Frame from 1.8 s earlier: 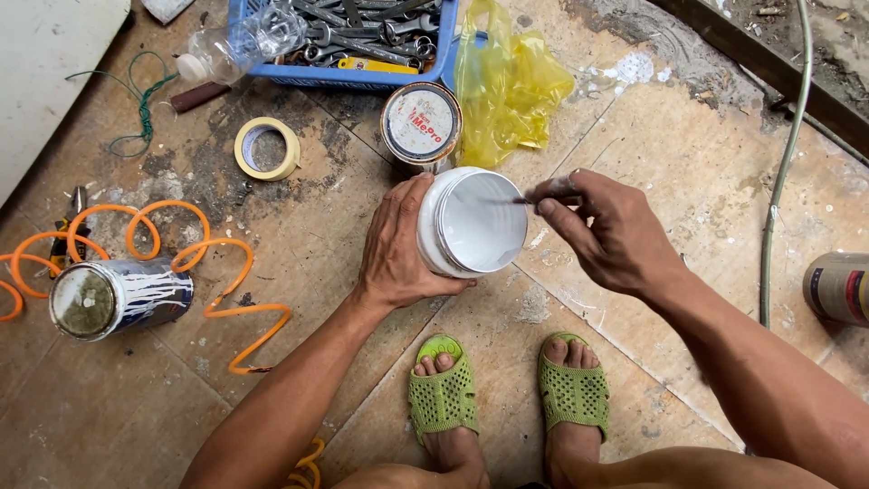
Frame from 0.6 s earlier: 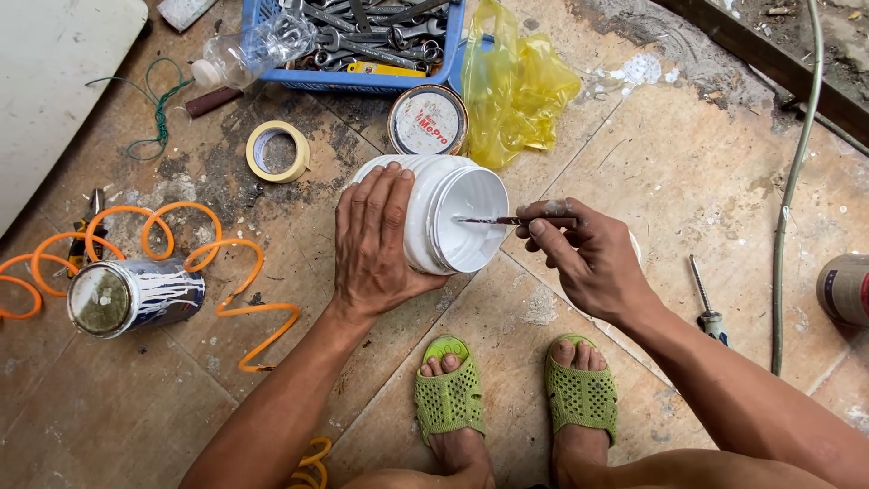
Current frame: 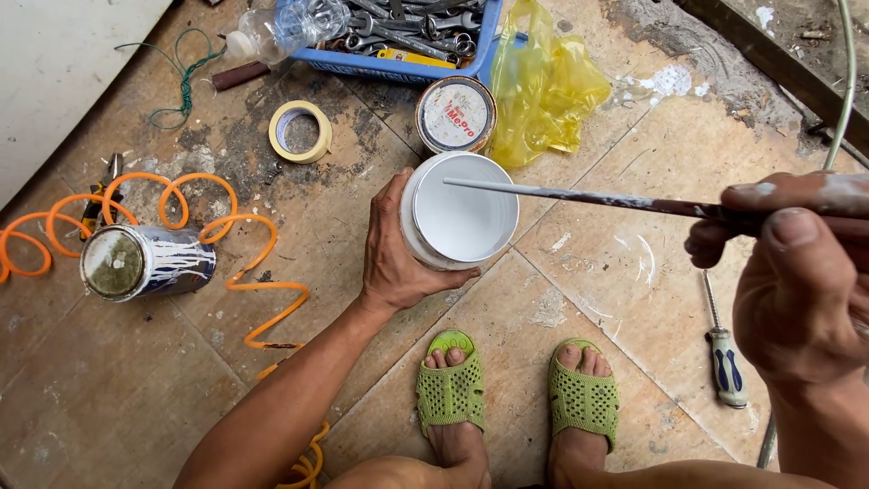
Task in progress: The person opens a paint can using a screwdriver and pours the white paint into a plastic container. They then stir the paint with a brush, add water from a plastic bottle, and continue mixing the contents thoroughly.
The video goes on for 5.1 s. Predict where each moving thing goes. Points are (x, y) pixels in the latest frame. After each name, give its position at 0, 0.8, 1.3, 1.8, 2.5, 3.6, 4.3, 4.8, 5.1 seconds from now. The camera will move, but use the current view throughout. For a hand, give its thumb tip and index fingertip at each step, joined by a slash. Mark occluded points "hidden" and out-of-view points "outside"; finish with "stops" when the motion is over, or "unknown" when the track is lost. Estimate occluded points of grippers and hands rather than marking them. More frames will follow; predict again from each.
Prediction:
white ribbed plastic container: (458, 212) (479, 223) (485, 233) (487, 237) (499, 239) (503, 247) (502, 249) (463, 221) (470, 216)
thin dark red stirring stick: (665, 206) (515, 237) (544, 232) (550, 228) (543, 210) (561, 242) (571, 228) (555, 231) (602, 217)
left hand: (473, 271)/(401, 174) (493, 280)/(429, 178) (495, 295)/(433, 188) (494, 304)/(441, 193) (506, 308)/(451, 190) (508, 311)/(462, 202) (509, 306)/(461, 202) (493, 280)/(440, 194) (494, 271)/(426, 181)
right hand: (781, 219)/(746, 197) (538, 239)/(528, 232) (553, 221)/(547, 219) (555, 220)/(550, 217) (563, 217)/(554, 222) (566, 225)/(565, 234) (609, 215)/(593, 227) (589, 229)/(574, 225) (648, 223)/(630, 213)

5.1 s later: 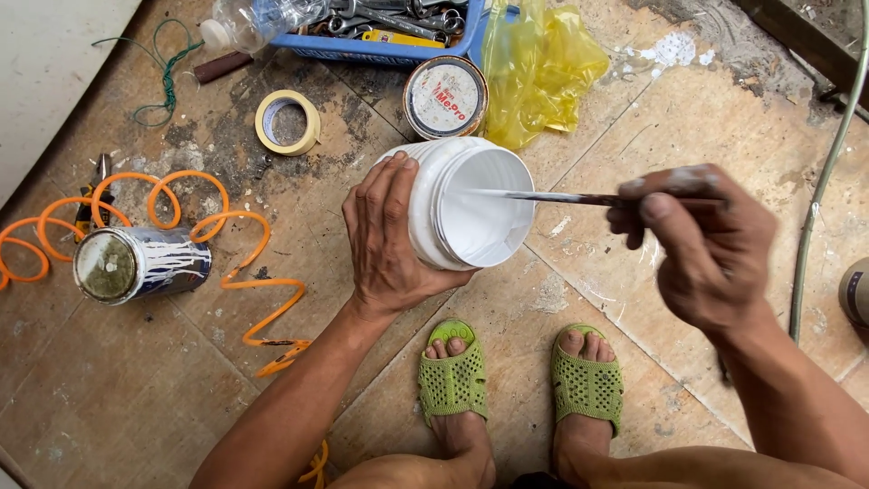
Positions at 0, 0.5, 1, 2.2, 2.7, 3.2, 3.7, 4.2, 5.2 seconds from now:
white ribbed plastic container: (459, 204) (451, 193) (455, 202) (428, 229) (430, 222) (454, 223) (458, 218) (514, 249) (541, 263)
thin dark red stirring stick: (597, 200) (665, 194) (668, 196) (582, 221) (585, 220) (595, 217) (639, 207) (666, 223) (664, 242)
left hand: (487, 260)/(410, 168) (478, 254)/(388, 163) (476, 264)/(389, 169) (456, 287)/(436, 198) (469, 276)/(439, 204) (456, 253)/(465, 217) (490, 277)/(449, 200) (562, 319)/(489, 217) (574, 325)/(511, 223)
right hand: (646, 204)/(628, 194) (851, 315)/(800, 233) (866, 295)/(806, 232) (636, 204)/(625, 206) (633, 202)/(621, 205) (628, 200)/(616, 203) (696, 193)/(682, 196) (749, 194)/(717, 202) (747, 197)/(730, 206)

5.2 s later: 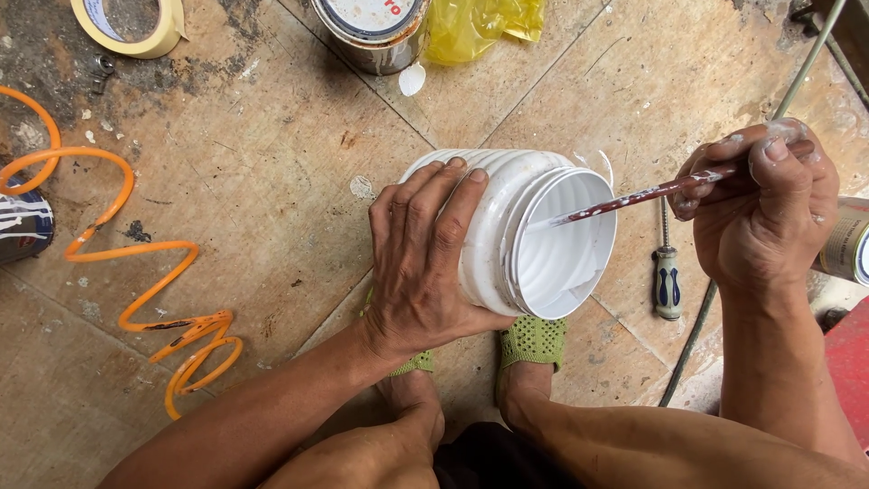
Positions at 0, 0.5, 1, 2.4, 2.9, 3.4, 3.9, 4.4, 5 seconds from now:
white ribbed plastic container: (513, 231) (509, 231) (496, 216) hidden hidden hidden (465, 185) stops
thin dark red stirring stick: (649, 194) (669, 203) (683, 200) hidden hidden (511, 224) (524, 206) (525, 194) (509, 206)
left hand: (547, 303)/(476, 180) (538, 298)/(481, 197) (518, 287)/(496, 204) unknown
right hand: (760, 144)/(733, 153) (775, 152)/(741, 171) (779, 158)/(749, 175) (538, 188)/(538, 182) (539, 194)/(534, 187) (538, 208)/(531, 203) (539, 205)/(534, 203) (542, 195)/(539, 194) (524, 192)/(532, 193)

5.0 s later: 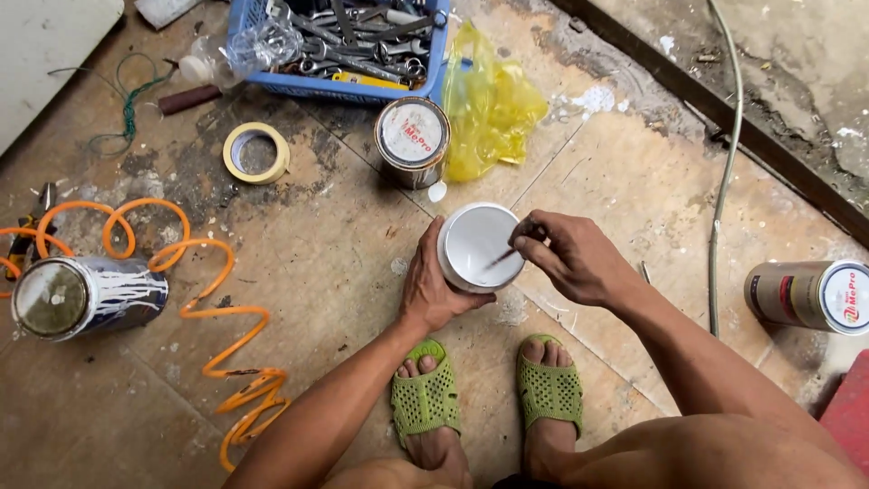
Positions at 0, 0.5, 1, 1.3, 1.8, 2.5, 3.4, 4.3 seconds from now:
thin dark red stirring stick: (508, 254) (502, 250) (501, 243) (504, 226) (503, 227) (512, 226) (503, 228) (507, 246)
left hand: (494, 301)/(439, 218) (495, 301)/(437, 217) (494, 301)/(437, 218) (494, 302)/(437, 218) (494, 304)/(438, 221) (492, 310)/(443, 221) (477, 311)/(436, 223) (481, 296)/(437, 208)
right hand: (514, 237)/(522, 241) (513, 234)/(519, 235) (516, 232)/(520, 234) (515, 233)/(521, 235) (515, 235)/(518, 234) (540, 218)/(555, 186) (571, 236)/(576, 218) (518, 235)/(520, 238)

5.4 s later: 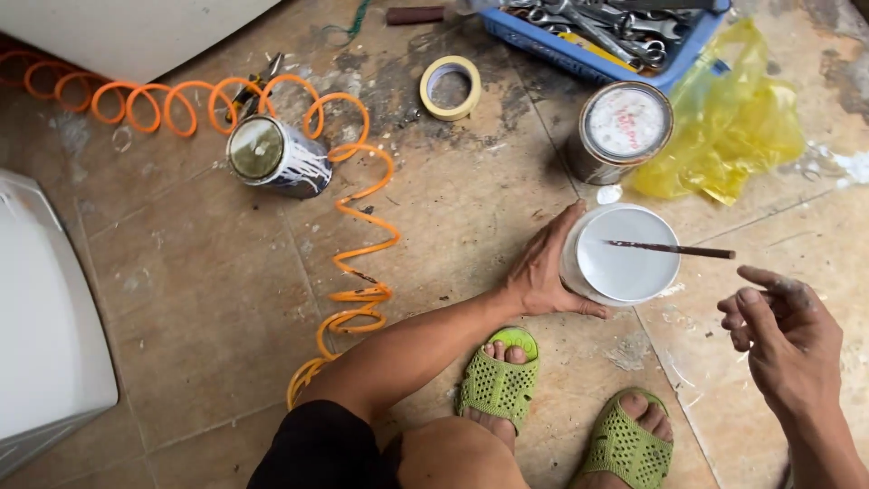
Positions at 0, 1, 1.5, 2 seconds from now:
left hand: (598, 316)/(574, 202) (586, 306)/(576, 212) (566, 294)/(562, 213) (222, 446)/(193, 439)
right hand: (741, 287)/(741, 270) (729, 305)/(719, 308) (651, 325)/(659, 336) (686, 302)/(686, 313)

